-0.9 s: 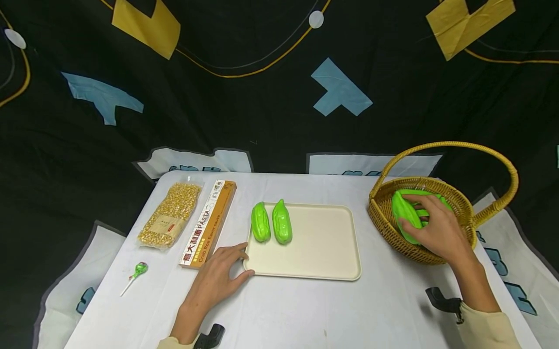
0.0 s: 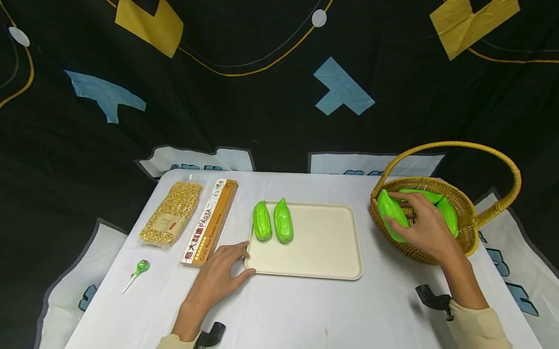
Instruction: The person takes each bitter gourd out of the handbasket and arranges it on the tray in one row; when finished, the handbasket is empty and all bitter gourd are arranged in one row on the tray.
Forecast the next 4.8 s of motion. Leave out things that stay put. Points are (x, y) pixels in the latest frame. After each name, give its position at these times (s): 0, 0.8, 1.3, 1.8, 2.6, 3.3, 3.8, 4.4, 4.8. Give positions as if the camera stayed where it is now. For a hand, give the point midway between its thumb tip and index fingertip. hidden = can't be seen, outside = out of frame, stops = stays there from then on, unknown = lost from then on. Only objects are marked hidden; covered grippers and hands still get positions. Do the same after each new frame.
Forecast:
green bitter gourd: (393, 215) (377, 219) (372, 223) (365, 226) (353, 227) (338, 226) (326, 227) (317, 226) (310, 225)
right hand: (380, 207) (365, 210) (359, 214) (353, 216) (340, 217) (325, 217) (313, 216) (304, 214) (297, 214)

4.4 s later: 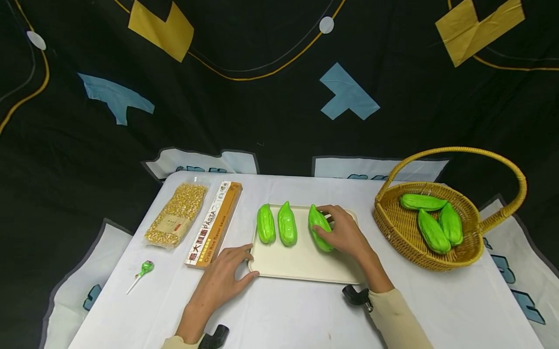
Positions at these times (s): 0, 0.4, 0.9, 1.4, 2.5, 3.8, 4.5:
green bitter gourd: (321, 229) (314, 228) (307, 226) stops
right hand: (308, 218) (301, 217) (296, 216) (293, 216) (295, 216) (314, 215) (330, 212)

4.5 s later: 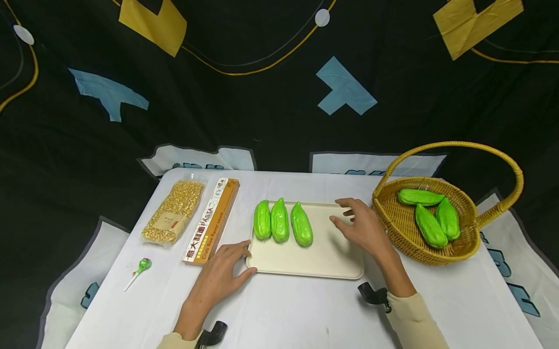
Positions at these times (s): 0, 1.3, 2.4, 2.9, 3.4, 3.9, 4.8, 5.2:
right hand: (327, 209) (357, 207) (384, 207) (395, 211) (401, 215) (409, 218) stops

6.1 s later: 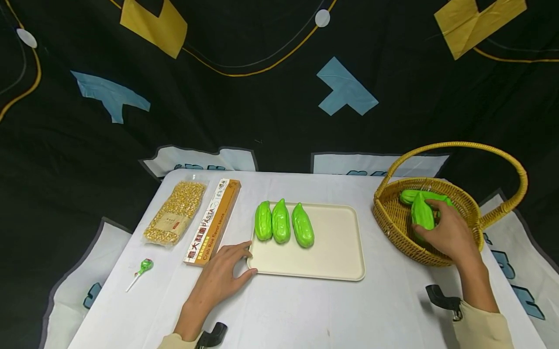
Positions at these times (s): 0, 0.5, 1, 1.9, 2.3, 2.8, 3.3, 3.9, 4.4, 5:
green bitter gourd: (423, 214) (419, 213) (413, 212) (397, 211) (385, 214) (376, 217) (369, 219) (357, 222) (349, 220) (340, 219)
right hand: (413, 214) (409, 213) (402, 212) (386, 211) (376, 215) (367, 218) (360, 219) (349, 222) (341, 221) (333, 220)

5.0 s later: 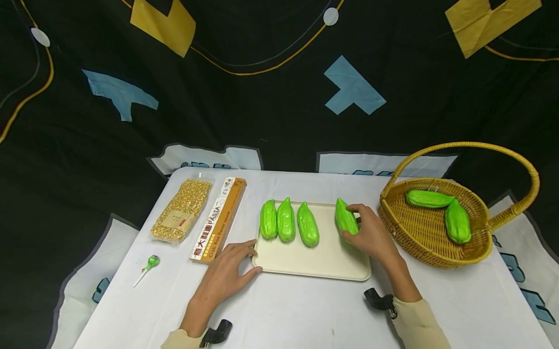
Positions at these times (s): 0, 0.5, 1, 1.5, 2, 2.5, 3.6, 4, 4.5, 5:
green bitter gourd: (346, 219) (334, 222) (325, 224) stops
right hand: (338, 219) (326, 220) (315, 221) (311, 221) (313, 219) (326, 211) (364, 204) (374, 202) (385, 203) (399, 205)

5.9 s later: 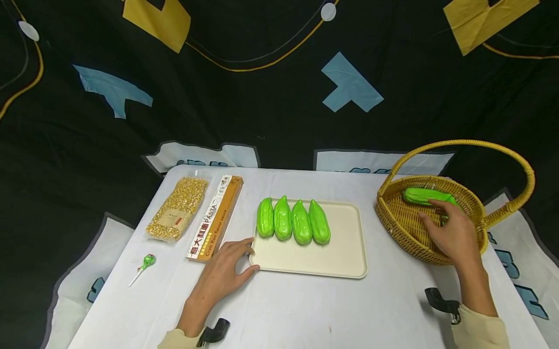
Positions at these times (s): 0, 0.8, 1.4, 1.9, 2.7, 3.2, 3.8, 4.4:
green bitter gourd: (453, 217) (453, 217) (453, 217) (451, 215) (446, 214) (441, 212) (434, 215) (433, 214)
right hand: (417, 207) (428, 208) (435, 208) (435, 210) (435, 214) (433, 214) (426, 215) (423, 214)

